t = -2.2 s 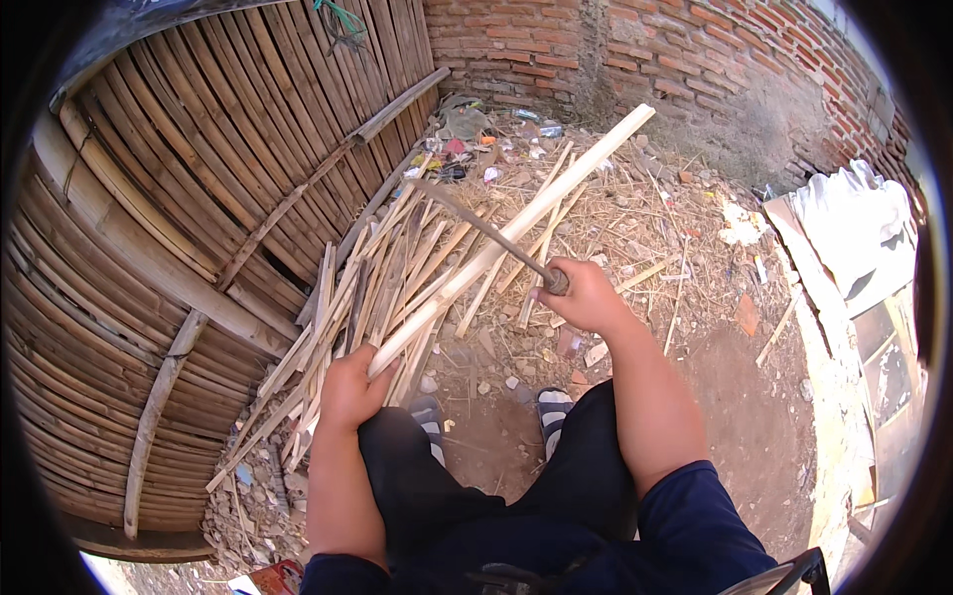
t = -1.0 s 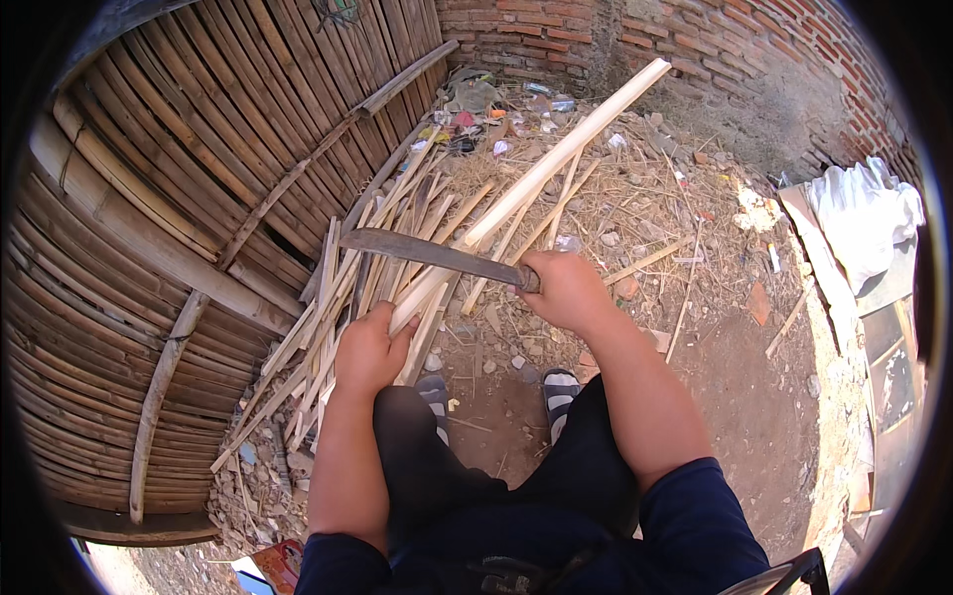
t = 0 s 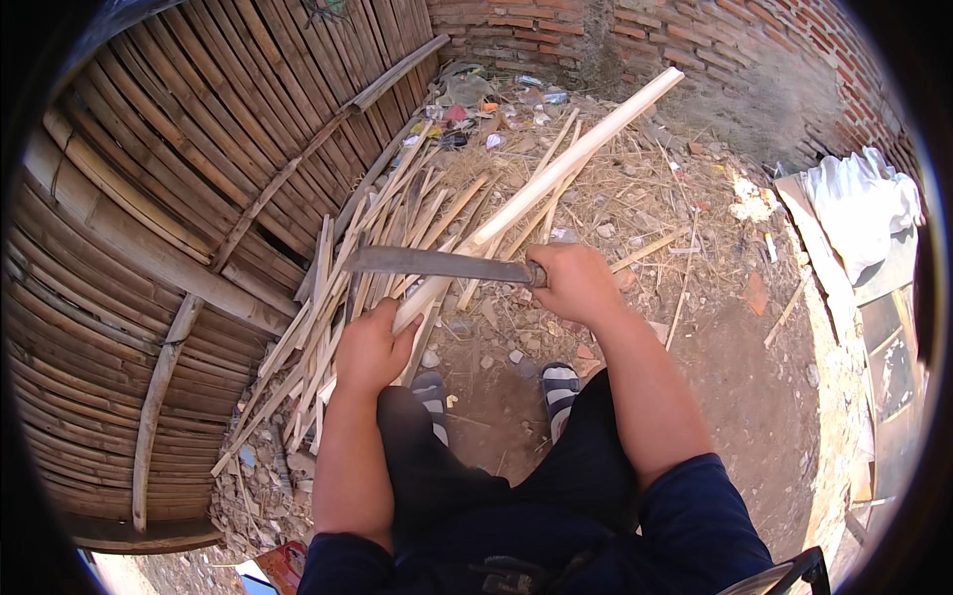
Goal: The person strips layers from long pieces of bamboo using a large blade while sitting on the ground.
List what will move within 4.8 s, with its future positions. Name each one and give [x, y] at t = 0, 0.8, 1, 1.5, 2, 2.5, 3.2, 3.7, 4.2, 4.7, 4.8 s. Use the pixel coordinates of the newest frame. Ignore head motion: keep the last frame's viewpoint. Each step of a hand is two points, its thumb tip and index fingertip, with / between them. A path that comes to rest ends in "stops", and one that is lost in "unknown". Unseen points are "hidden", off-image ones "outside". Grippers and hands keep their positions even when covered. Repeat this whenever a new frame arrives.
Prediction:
machete with wooden handle: [448, 265] [454, 253] [467, 245] [435, 278] [459, 237] [448, 259] [443, 267] [452, 262] [493, 208] [504, 215] [469, 239]
right hand: [532, 283]/[544, 269] [536, 280]/[539, 264] [536, 282]/[548, 268] [527, 288]/[535, 275] [536, 271]/[549, 261] [532, 286]/[541, 272] [524, 289]/[539, 276] [534, 286]/[543, 270] [546, 270]/[558, 255] [556, 268]/[570, 259] [538, 283]/[551, 269]

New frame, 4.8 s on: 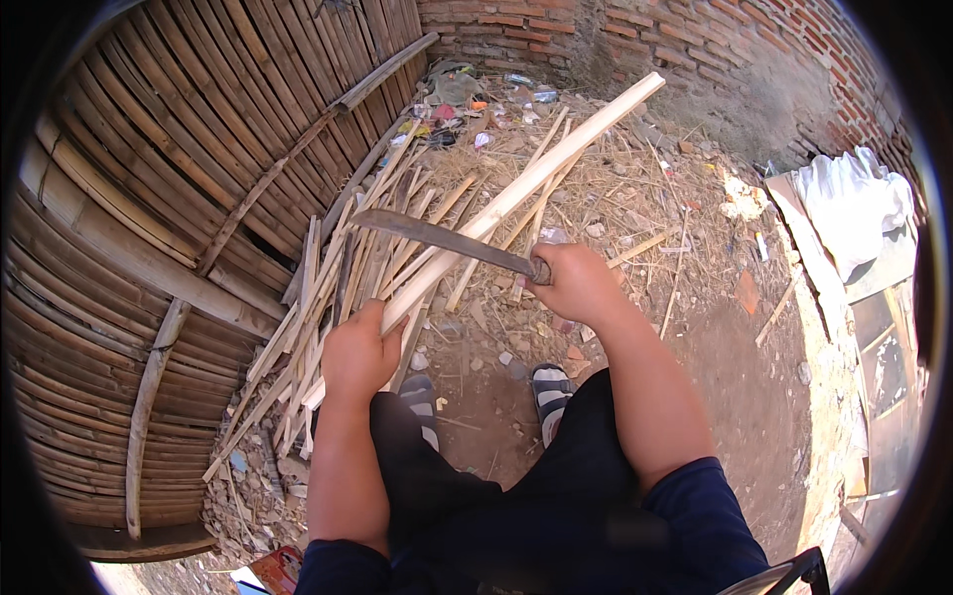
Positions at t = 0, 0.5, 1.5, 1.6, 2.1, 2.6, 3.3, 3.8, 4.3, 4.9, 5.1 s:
machete with wooden handle: [454, 241] [432, 247] [495, 198] [503, 198] [538, 186] [542, 176] [430, 291] [434, 299] [459, 261] [452, 278] [477, 218]
long pale bamboo strip: [491, 214] [484, 200] [479, 209] [481, 213] [488, 219] [492, 219] [494, 226] [497, 235] [491, 230] [494, 236] [486, 232]
left hand: [399, 323]/[381, 319] [394, 317]/[376, 316] [393, 325]/[373, 322] [393, 324]/[374, 323] [392, 331]/[374, 325] [394, 331]/[378, 325] [402, 331]/[379, 328] [408, 334]/[386, 331] [403, 333]/[381, 334] [407, 336]/[378, 336] [397, 334]/[369, 335]
right hand: [525, 285]/[538, 270] [515, 286]/[527, 269] [544, 263]/[551, 247] [547, 259]/[556, 245] [558, 250]/[572, 237] [563, 248]/[578, 240] [518, 293]/[525, 278] [529, 305]/[527, 286] [547, 286]/[544, 268] [533, 296]/[536, 277] [548, 264]/[558, 249]

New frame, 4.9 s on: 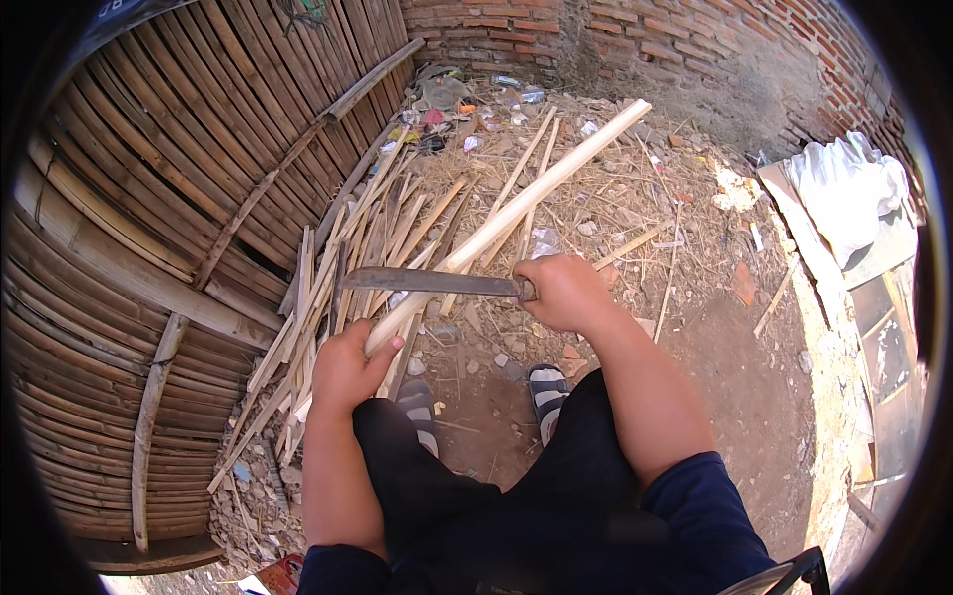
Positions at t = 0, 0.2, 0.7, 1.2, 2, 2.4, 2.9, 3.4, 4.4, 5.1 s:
machete with wooden handle: [441, 283] [463, 222] [432, 265] [412, 295] [426, 244] [492, 185] [508, 168] [458, 207] [498, 187] [420, 329]
long pale bamboo strip: [481, 239] [472, 236] [479, 223] [480, 230] [458, 221] [463, 228] [468, 219] [416, 221] [444, 254] [447, 269]
left hand: [398, 342]/[371, 343] [389, 340]/[362, 342] [392, 333]/[368, 335] [394, 332]/[367, 330] [386, 328]/[361, 335] [387, 335]/[361, 343] [381, 338]/[361, 340] [337, 422]/[321, 427] [352, 443]/[334, 449] [354, 444]/[336, 449]
right hand: [522, 297]/[525, 278] [536, 265]/[546, 249] [520, 276]/[530, 262] [504, 304]/[512, 285] [498, 284]/[508, 270] [523, 259]/[536, 250] [544, 251]/[550, 240] [523, 274]/[530, 258] [543, 268]/[553, 251] [510, 330]/[509, 306]

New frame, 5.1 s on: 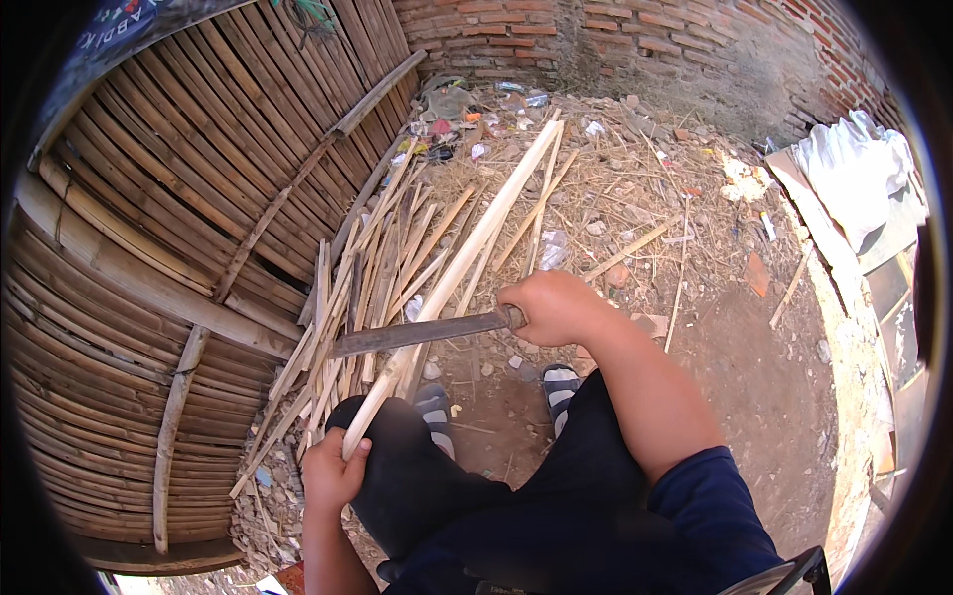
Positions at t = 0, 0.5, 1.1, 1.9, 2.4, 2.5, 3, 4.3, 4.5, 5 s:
machete with wooden handle: [429, 330] [454, 253] [424, 309] [537, 183] [459, 242] [528, 168] [560, 157] [466, 226] [423, 315] [426, 321]
long pale bamboo strip: [454, 272] [457, 276] [432, 259] [451, 270] [443, 269] [443, 288] [406, 308] [444, 287] [443, 278] [439, 281]
left hand: [368, 441]/[351, 446] [370, 440]/[349, 446] [364, 437]/[349, 446] [364, 440]/[347, 447] [354, 451]/[337, 456] [345, 464]/[328, 466] [309, 489]/[293, 488] [384, 469]/[372, 474] [379, 457]/[372, 463] [372, 449]/[366, 460]
right hand: [515, 328]/[514, 306] [521, 300]/[528, 278] [510, 311]/[516, 289] [554, 253]/[564, 240] [537, 276]/[545, 261] [554, 246]/[564, 238] [578, 229]/[592, 217] [533, 282]/[535, 264] [515, 318]/[511, 297] [512, 323]/[510, 300]

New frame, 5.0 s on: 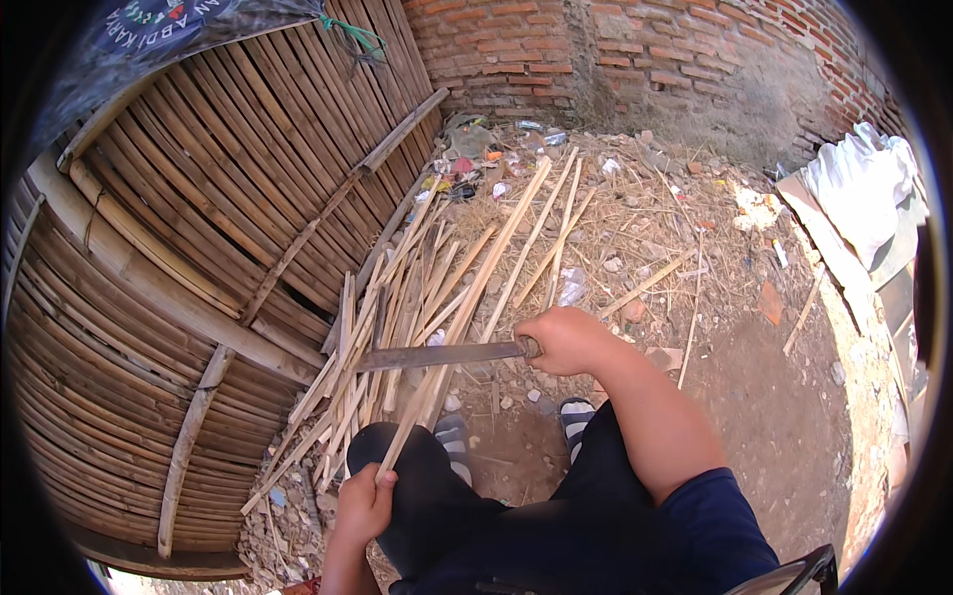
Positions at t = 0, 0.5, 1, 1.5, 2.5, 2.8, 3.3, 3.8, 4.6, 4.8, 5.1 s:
machete with wooden handle: [450, 354] [601, 210] [617, 231] [604, 233] [606, 226] [609, 233] [604, 230] [598, 228] [435, 315] [461, 280] [453, 313]
long pale bamboo strip: [463, 317] [498, 333] [499, 348] [484, 362] [487, 359] [488, 365] [484, 363] [481, 352] [458, 303] [459, 320] [457, 326]
left hand: [394, 473]/[386, 483] [401, 476]/[392, 475] [256, 533]/[201, 395] outside/[268, 435] outside/[305, 446] outside/[321, 442] outside/[351, 448] unknown
right hand: [531, 357]/[530, 336] [555, 252]/[561, 265] [556, 260]/[561, 263] [548, 265]/[557, 267] [547, 264]/[545, 264] [547, 262]/[548, 262] [549, 264]/[556, 269] [536, 264]/[545, 267] [508, 344]/[522, 331] [522, 321]/[539, 307] [520, 348]/[533, 328]

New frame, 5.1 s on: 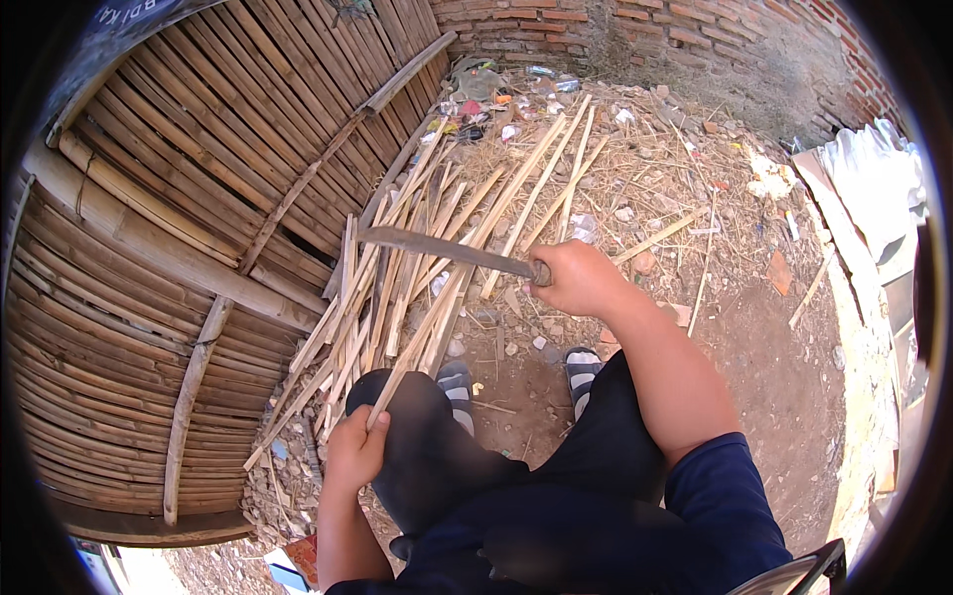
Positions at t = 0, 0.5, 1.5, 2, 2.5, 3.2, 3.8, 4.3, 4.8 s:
machete with wooden handle: [457, 253] [489, 219] [518, 176] [456, 280] [450, 314] [445, 323] [431, 338] [443, 306] [500, 192]
right hand: [528, 292]/[542, 271] [548, 277]/[561, 255] [563, 247]/[577, 229] [536, 298]/[544, 277] [534, 320]/[543, 297] [527, 328]/[530, 295] [514, 339]/[520, 310] [520, 323]/[529, 300] [547, 263]/[563, 249]

